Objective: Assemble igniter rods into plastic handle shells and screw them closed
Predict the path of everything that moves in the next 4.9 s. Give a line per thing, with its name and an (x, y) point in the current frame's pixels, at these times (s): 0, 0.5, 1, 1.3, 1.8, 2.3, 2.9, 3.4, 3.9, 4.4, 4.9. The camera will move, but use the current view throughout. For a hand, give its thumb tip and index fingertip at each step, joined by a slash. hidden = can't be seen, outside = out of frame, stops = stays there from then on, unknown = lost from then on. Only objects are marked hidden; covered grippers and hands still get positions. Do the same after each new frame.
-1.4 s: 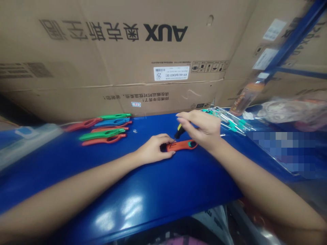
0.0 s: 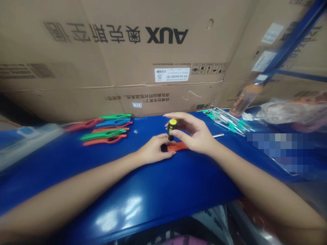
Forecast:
orange utility lighter: (180, 146) (181, 146) (166, 127) (165, 120) (162, 116) stops
black and yellow screwdriver: (172, 129) (177, 126) (207, 113) (208, 120) (209, 125) (211, 126) (215, 128) stops
red handle shell half: (84, 126) (84, 126) (84, 126) (84, 126) (84, 126) (129, 135) (180, 146) (179, 139) (179, 140) stops
red handle shell half: (84, 124) (84, 124) (84, 124) (84, 124) (84, 124) (127, 132) (182, 142) (181, 135) (181, 136) (180, 135) (180, 132)
left hand: (174, 153)/(174, 147) (174, 153)/(175, 146) (156, 133)/(158, 131) (153, 124)/(155, 123) (137, 117)/(136, 114) unknown
right hand: (172, 131)/(165, 118) (170, 130)/(168, 122) (204, 113)/(206, 112) (207, 123)/(206, 121) (211, 130)/(208, 124) (202, 128)/(200, 124) (178, 151)/(175, 145) (187, 145)/(193, 141) (186, 147)/(186, 137) (184, 134)/(184, 138) (186, 131)/(184, 132)

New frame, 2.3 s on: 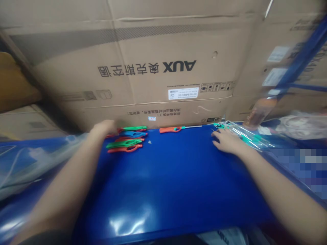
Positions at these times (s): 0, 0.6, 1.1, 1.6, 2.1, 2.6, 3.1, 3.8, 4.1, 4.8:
red handle shell half: (146, 144) (191, 157) (189, 150) (190, 152) (189, 152) (189, 154) (190, 161) (192, 158) (189, 156) (184, 154)
red handle shell half: (147, 143) (191, 154) (190, 147) (190, 148) (189, 147) (189, 144) (186, 148) (184, 144) stops
metal igniter rod with green collar: hidden hidden hidden hidden hidden hidden hidden hidden (230, 128) (196, 141)
right hand: (213, 140)/(212, 137) (189, 162)/(186, 156) (198, 157)/(204, 153) (196, 159)/(197, 149) (194, 146)/(194, 150) (197, 143)/(195, 144) (196, 157)/(196, 156) (234, 136)/(234, 137) (228, 128)/(227, 128) (198, 141)/(198, 146)

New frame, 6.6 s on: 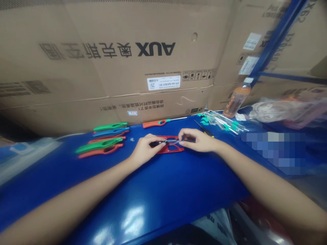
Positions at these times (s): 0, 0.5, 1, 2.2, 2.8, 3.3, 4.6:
metal igniter rod with green collar: (178, 142) (180, 145) (183, 149) (182, 149) (182, 149) (182, 150) (182, 153)
left hand: (165, 144)/(166, 140) (163, 148)/(168, 146) (163, 148)/(169, 146) (163, 149)/(166, 146) (167, 148)/(167, 149) (166, 149)/(169, 150) (168, 154)/(171, 154)
right hand: (180, 143)/(181, 142) (184, 149)/(178, 145) (184, 153)/(185, 150) (185, 150)/(182, 152) (186, 150)/(183, 152) (186, 151)/(184, 153) (185, 154)/(180, 150)

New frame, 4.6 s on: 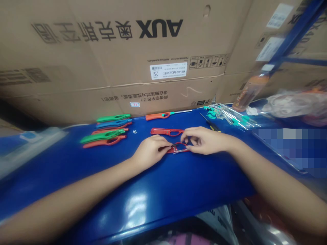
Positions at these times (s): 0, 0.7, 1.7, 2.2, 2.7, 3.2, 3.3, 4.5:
red handle shell half: (173, 149) (174, 152) (172, 151) (170, 154) (167, 157) (169, 156) (169, 153) (169, 148)
left hand: (171, 148)/(174, 147) (172, 150)/(175, 146) (171, 149)/(174, 144) (172, 150)/(173, 149) (170, 154)/(170, 152) (166, 153)/(168, 153) (165, 152)/(167, 151) (170, 150)/(173, 145)
right hand: (188, 148)/(183, 144) (179, 148)/(174, 150) (179, 149)/(175, 151) (186, 155)/(182, 156) (190, 157)/(183, 161) (181, 156)/(181, 157) (181, 156)/(181, 156) (187, 148)/(182, 149)

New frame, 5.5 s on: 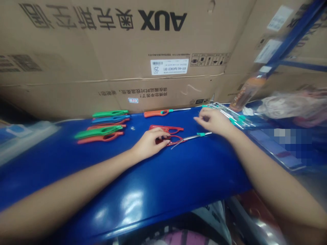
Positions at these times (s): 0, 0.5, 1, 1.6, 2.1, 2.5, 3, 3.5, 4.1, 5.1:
green plastic trigger: hidden (214, 113) (176, 141) (174, 143) stops
left hand: (169, 140)/(171, 137) (168, 144)/(169, 140) (170, 148)/(170, 143) (171, 149)/(170, 143) (170, 148)/(170, 144) (171, 149)/(171, 141) (170, 148)/(172, 142) (173, 145)/(170, 141) (173, 145)/(171, 141) (170, 143)/(173, 141)
right hand: (195, 120)/(200, 123) (209, 115)/(210, 116) (181, 141)/(182, 143) (180, 144)/(182, 146) (180, 144)/(181, 147) (180, 145)/(182, 149) (181, 146)/(181, 148) (178, 146)/(180, 143) (179, 146)/(179, 145) (181, 141)/(178, 141)

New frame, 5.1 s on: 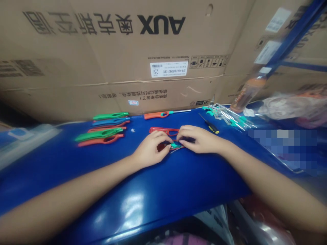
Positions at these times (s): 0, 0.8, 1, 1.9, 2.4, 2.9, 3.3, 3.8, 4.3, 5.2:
small clear lighter component: hidden hidden hidden hidden (215, 110) (171, 137) (170, 134) (169, 132) (171, 141) (170, 137)
left hand: (170, 146)/(174, 143) (170, 150)/(173, 150) (170, 147)/(173, 148) (170, 148)/(173, 147) (170, 146)/(175, 142) (170, 141)/(173, 136) (166, 139)/(167, 136) (164, 133)/(168, 133) (166, 137)/(166, 145) (167, 135)/(170, 136)
right hand: (181, 143)/(178, 143) (182, 150)/(181, 151) (183, 148)/(181, 149) (211, 115)/(214, 113) (208, 112)/(209, 111) (173, 143)/(173, 134) (182, 150)/(180, 151) (177, 143)/(178, 140) (174, 146)/(175, 142) (174, 140)/(176, 144)

